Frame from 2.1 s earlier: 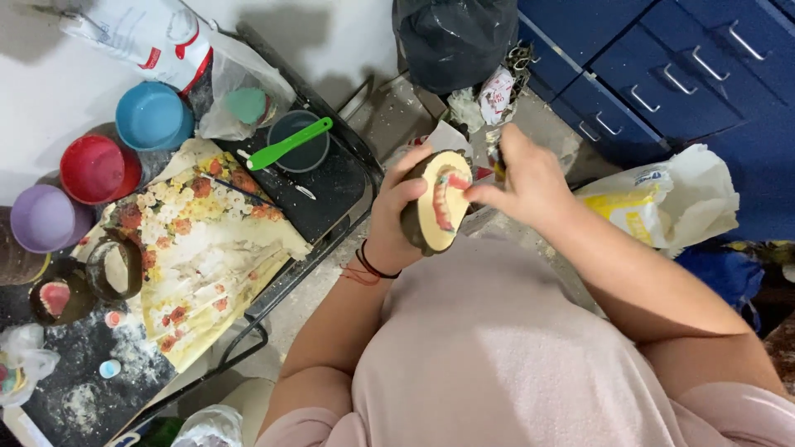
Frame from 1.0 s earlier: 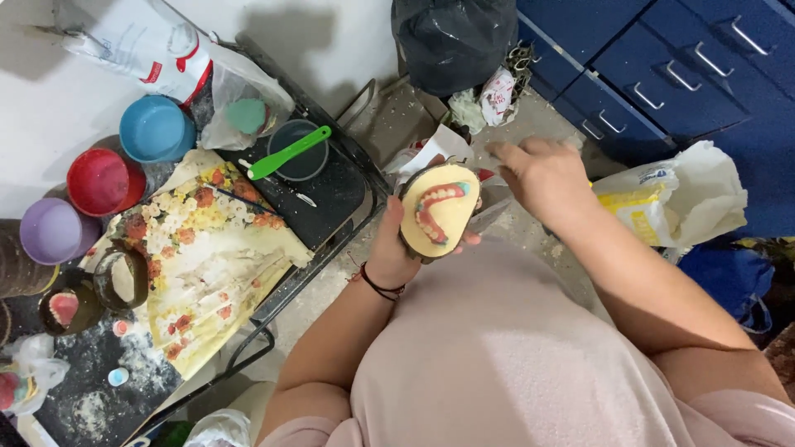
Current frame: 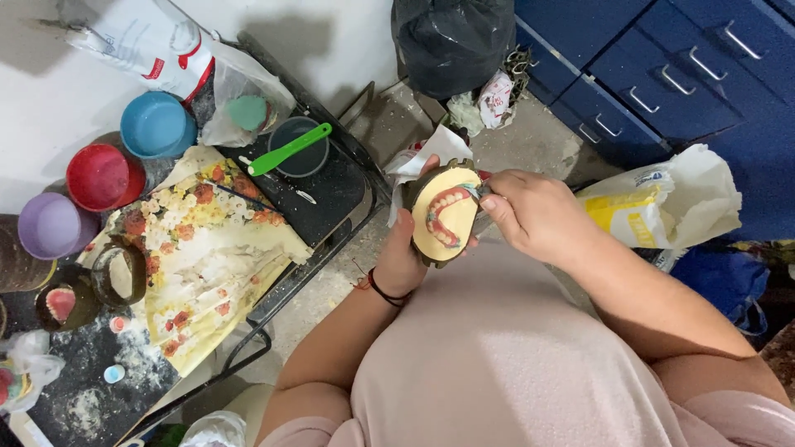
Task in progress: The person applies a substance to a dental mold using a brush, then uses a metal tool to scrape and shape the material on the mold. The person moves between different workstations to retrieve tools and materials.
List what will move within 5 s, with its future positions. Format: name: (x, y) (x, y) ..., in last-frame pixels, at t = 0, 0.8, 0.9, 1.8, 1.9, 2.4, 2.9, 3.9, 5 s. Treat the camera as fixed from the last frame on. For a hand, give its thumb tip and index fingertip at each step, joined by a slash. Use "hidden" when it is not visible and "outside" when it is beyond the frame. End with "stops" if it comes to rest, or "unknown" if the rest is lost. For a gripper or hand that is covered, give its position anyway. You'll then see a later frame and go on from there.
dental flask with plaster and denture: (443, 212) (445, 216) (444, 217) (432, 213) (434, 214) (442, 209) (440, 182) (448, 183) (439, 178)
yellow utility knife: (487, 194) (485, 196) (484, 195) (477, 181) (474, 178) (495, 156) (501, 184) (533, 175) (531, 164)
left hand: (392, 205)/(434, 155) (411, 221)/(429, 164) (413, 227)/(429, 167) (395, 208)/(430, 159) (395, 208)/(434, 159) (406, 190)/(443, 157) (398, 163)/(437, 127) (405, 152)/(461, 150) (405, 145)/(450, 154)
right hand: (485, 196)/(488, 195) (480, 200)/(490, 203) (477, 198)/(487, 203) (478, 180)/(476, 197) (472, 179)/(481, 194) (464, 155)/(475, 159) (497, 180)/(489, 187) (451, 235)/(485, 179) (452, 223)/(490, 169)

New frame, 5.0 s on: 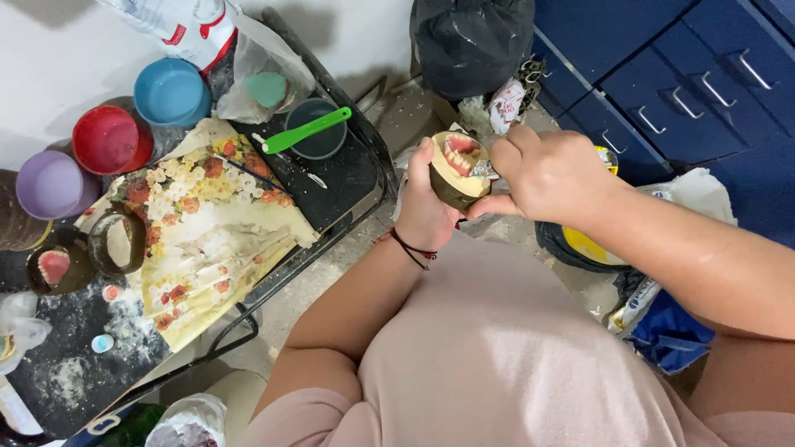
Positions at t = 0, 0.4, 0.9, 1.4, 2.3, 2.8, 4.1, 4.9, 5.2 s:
dental flask with plaster and denture: (458, 170) (457, 169) (454, 164) (457, 167) (448, 179) (445, 176) (438, 174) (445, 183) (441, 175)
yellow utility knife: (553, 163) (554, 169) (550, 167) (555, 175) (521, 185) (484, 221) (483, 213) (481, 212) (518, 180)
left hand: (429, 133)/(471, 148) (424, 130)/(469, 151) (428, 136)/(435, 128) (432, 139)/(440, 130) (413, 201)/(427, 122) (409, 201)/(417, 124) (403, 207)/(409, 125) (416, 225)/(414, 134) (401, 199)/(412, 121)
right hand: (468, 216)/(510, 165) (470, 203)/(512, 170) (467, 202)/(515, 168) (474, 202)/(514, 178) (498, 187)/(504, 168) (494, 210)/(488, 235) (490, 196)/(483, 233) (483, 202)/(495, 232) (517, 182)/(507, 204)

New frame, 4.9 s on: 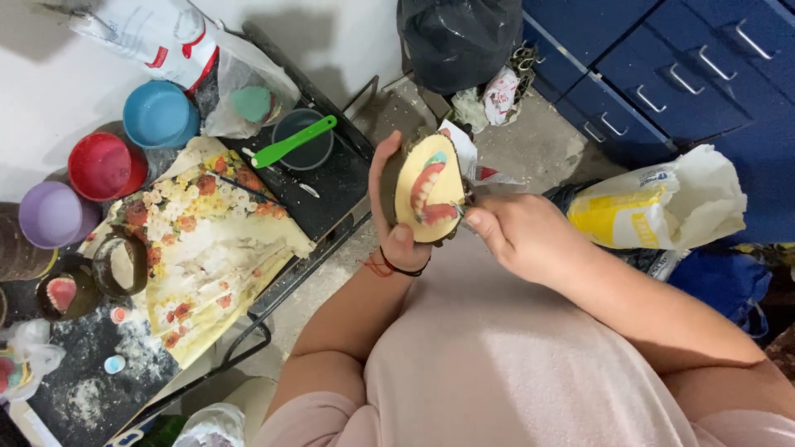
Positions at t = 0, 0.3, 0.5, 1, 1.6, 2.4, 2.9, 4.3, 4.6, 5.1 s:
dental flask with plaster and denture: (426, 189) (423, 180) (433, 179) (423, 174) (446, 168) (457, 179) (453, 174) (453, 175) (430, 173) (350, 187)
yellow utility knife: (470, 212) (505, 177) (500, 170) (517, 155) (497, 172) (554, 156) (575, 141) (518, 172) (517, 180) (501, 188)
left hand: (399, 234)/(393, 142) (383, 208)/(391, 128) (392, 200)/(397, 130) (380, 174)/(401, 131) (398, 140)/(461, 142) (419, 144)/(477, 140) (408, 155)/(470, 154) (453, 213)/(446, 120) (438, 210)/(413, 117) (373, 249)/(331, 138)
right hand: (470, 203)/(486, 231) (503, 180)/(496, 203) (472, 171)/(490, 160) (500, 160)/(514, 140) (473, 190)/(493, 167) (467, 240)/(502, 169) (502, 231)/(535, 164) (514, 171)/(515, 164) (499, 186)/(522, 183) (491, 191)/(499, 191)

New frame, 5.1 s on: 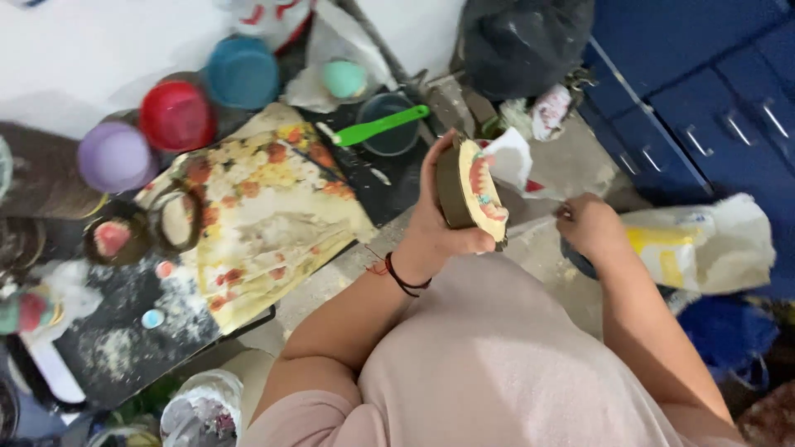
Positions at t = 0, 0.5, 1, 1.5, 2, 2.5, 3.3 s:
dental flask with plaster and denture: (472, 190) (357, 344) outside outside outside outside outside
yellow utility knife: (565, 209) (524, 214) (396, 275) (139, 332) (148, 347) hidden hidden
left hand: (494, 257)/(452, 136) (321, 360)/(358, 318) outside outside outside outside outside
right hand: (557, 211)/(563, 211) (516, 225)/(527, 217) (402, 282)/(389, 263) (164, 316)/(139, 302) (153, 427)/(174, 403) outside outside

